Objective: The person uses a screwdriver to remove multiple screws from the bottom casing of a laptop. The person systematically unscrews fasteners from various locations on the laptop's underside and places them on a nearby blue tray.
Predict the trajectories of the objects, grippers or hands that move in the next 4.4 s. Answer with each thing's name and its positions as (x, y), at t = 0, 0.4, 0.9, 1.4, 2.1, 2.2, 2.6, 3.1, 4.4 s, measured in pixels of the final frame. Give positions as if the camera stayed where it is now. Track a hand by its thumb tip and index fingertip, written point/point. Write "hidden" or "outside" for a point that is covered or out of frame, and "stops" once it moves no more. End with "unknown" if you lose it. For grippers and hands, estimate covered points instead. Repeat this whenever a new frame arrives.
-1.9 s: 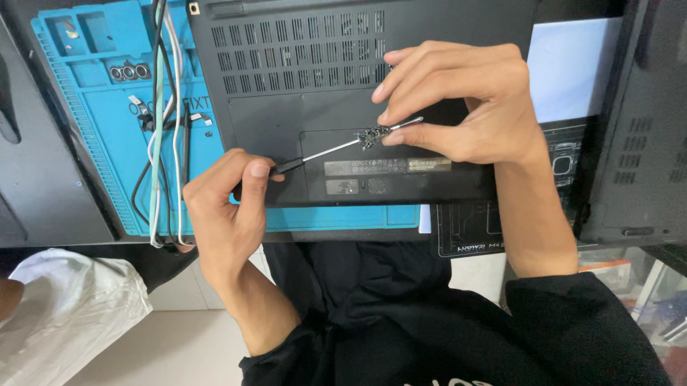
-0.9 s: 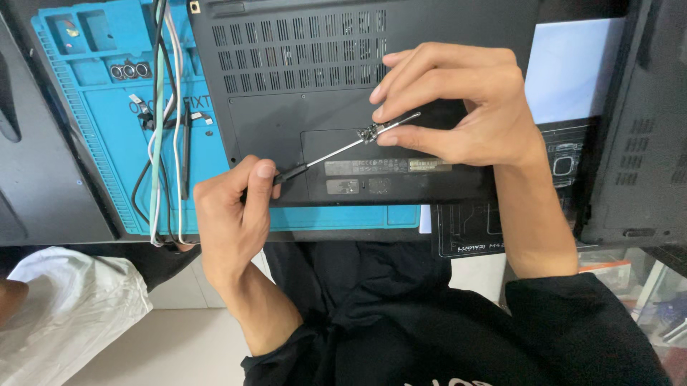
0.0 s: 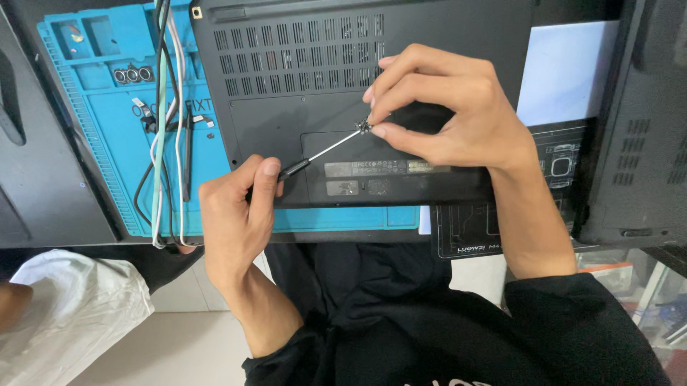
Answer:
black-handled screwdriver with a cluster of screws on its shaft: (309, 160) (312, 158) (309, 155) (308, 150) (287, 128) (292, 124) (299, 117) (333, 111) (412, 100)
left hand: (274, 158)/(273, 186) (276, 158)/(274, 187) (277, 157)/(274, 185) (275, 154)/(275, 183) (253, 145)/(235, 148) (261, 141)/(240, 147) (270, 136)/(243, 135) (313, 140)/(269, 149) (336, 140)/(347, 124)
right hand: (377, 124)/(375, 114) (376, 131)/(378, 115) (369, 125)/(375, 107) (366, 117)/(380, 110) (402, 81)/(412, 71) (401, 83)/(413, 71) (396, 79)/(405, 72) (391, 80)/(402, 71) (402, 88)/(402, 79)

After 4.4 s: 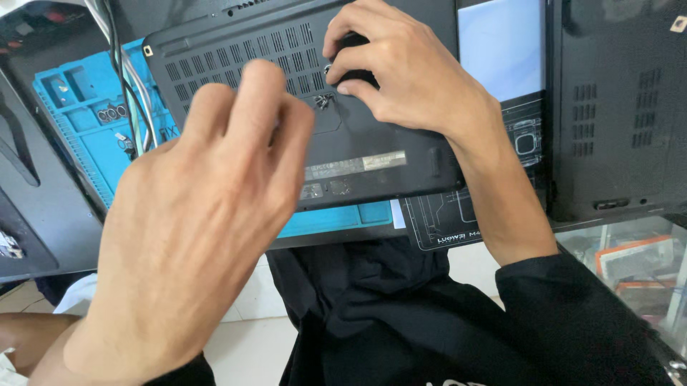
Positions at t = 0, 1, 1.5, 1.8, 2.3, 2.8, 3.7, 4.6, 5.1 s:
left hand: (252, 152)/(254, 137) (239, 132)/(254, 135) (253, 130)/(261, 142) (245, 135)/(249, 151) (251, 143)/(252, 161) (248, 147)/(247, 159) (257, 139)/(247, 152) (269, 146)/(263, 176) (305, 135)/(273, 156)
right hand: (349, 89)/(345, 81) (346, 97)/(346, 81) (349, 90)/(338, 74) (345, 92)/(341, 76) (354, 89)/(344, 77) (349, 96)/(340, 79) (348, 98)/(339, 80) (339, 103)/(341, 82) (340, 105)/(331, 64)

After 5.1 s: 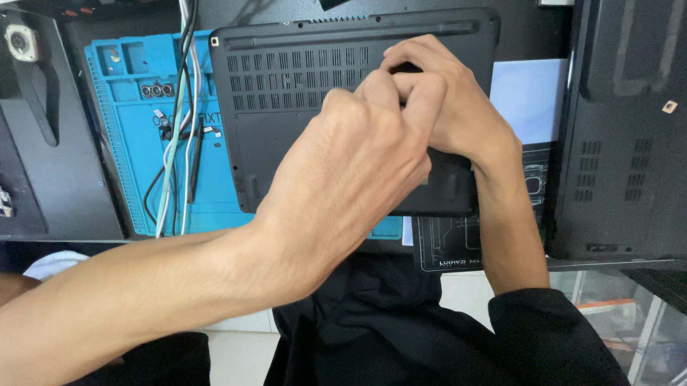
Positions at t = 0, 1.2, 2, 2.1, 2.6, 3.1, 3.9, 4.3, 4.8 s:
black-handled screwdriver with a cluster of screws on its shaft: hidden hidden hidden hidden (334, 103) (290, 122) (298, 109) (305, 77) (302, 82)
left hand: (360, 130)/(332, 142) (344, 124)/(321, 132) (339, 128)/(317, 146) (355, 131)/(324, 143) (276, 120)/(279, 104) (271, 130)/(240, 138) (283, 116)/(268, 104) (290, 84)/(284, 62) (288, 88)/(281, 71)
right hand: (380, 117)/(380, 80) (382, 112)/(379, 78) (386, 110)/(376, 79) (383, 116)/(375, 81) (382, 111)/(371, 84) (374, 121)/(373, 104) (378, 116)/(384, 98) (377, 102)/(381, 81) (372, 93)/(376, 68)

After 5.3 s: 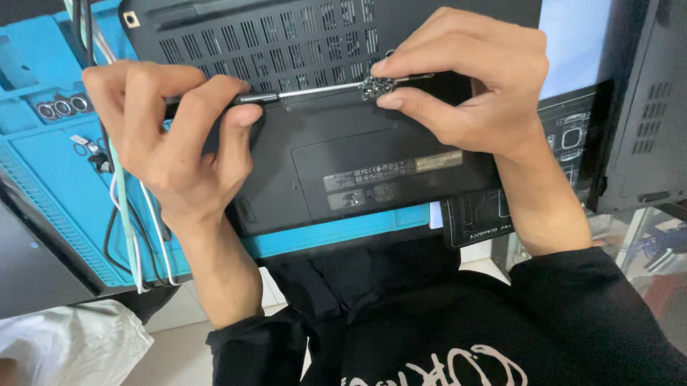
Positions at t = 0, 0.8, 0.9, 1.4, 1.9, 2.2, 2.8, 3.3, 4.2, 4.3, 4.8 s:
black-handled screwdriver with a cluster of screws on its shaft: (279, 95) (282, 104) (280, 102) (279, 106) (283, 101) (288, 97) (286, 101) (254, 91) stops
left hand: (264, 104)/(236, 84) (260, 108)/(238, 98) (259, 106)/(236, 95) (252, 98)/(235, 100) (259, 93)/(237, 96) (265, 95)/(240, 97) (266, 103)/(237, 110) (229, 88)/(207, 102) (234, 87)/(215, 99) (233, 89)/(216, 103) (231, 85)/(215, 97)
right hand: (386, 88)/(393, 64) (387, 96)/(400, 70) (388, 93)/(399, 67) (388, 101)/(401, 70) (380, 90)/(385, 76) (388, 87)/(395, 79) (383, 86)/(395, 85) (407, 52)/(412, 55) (401, 60)/(414, 60) stops

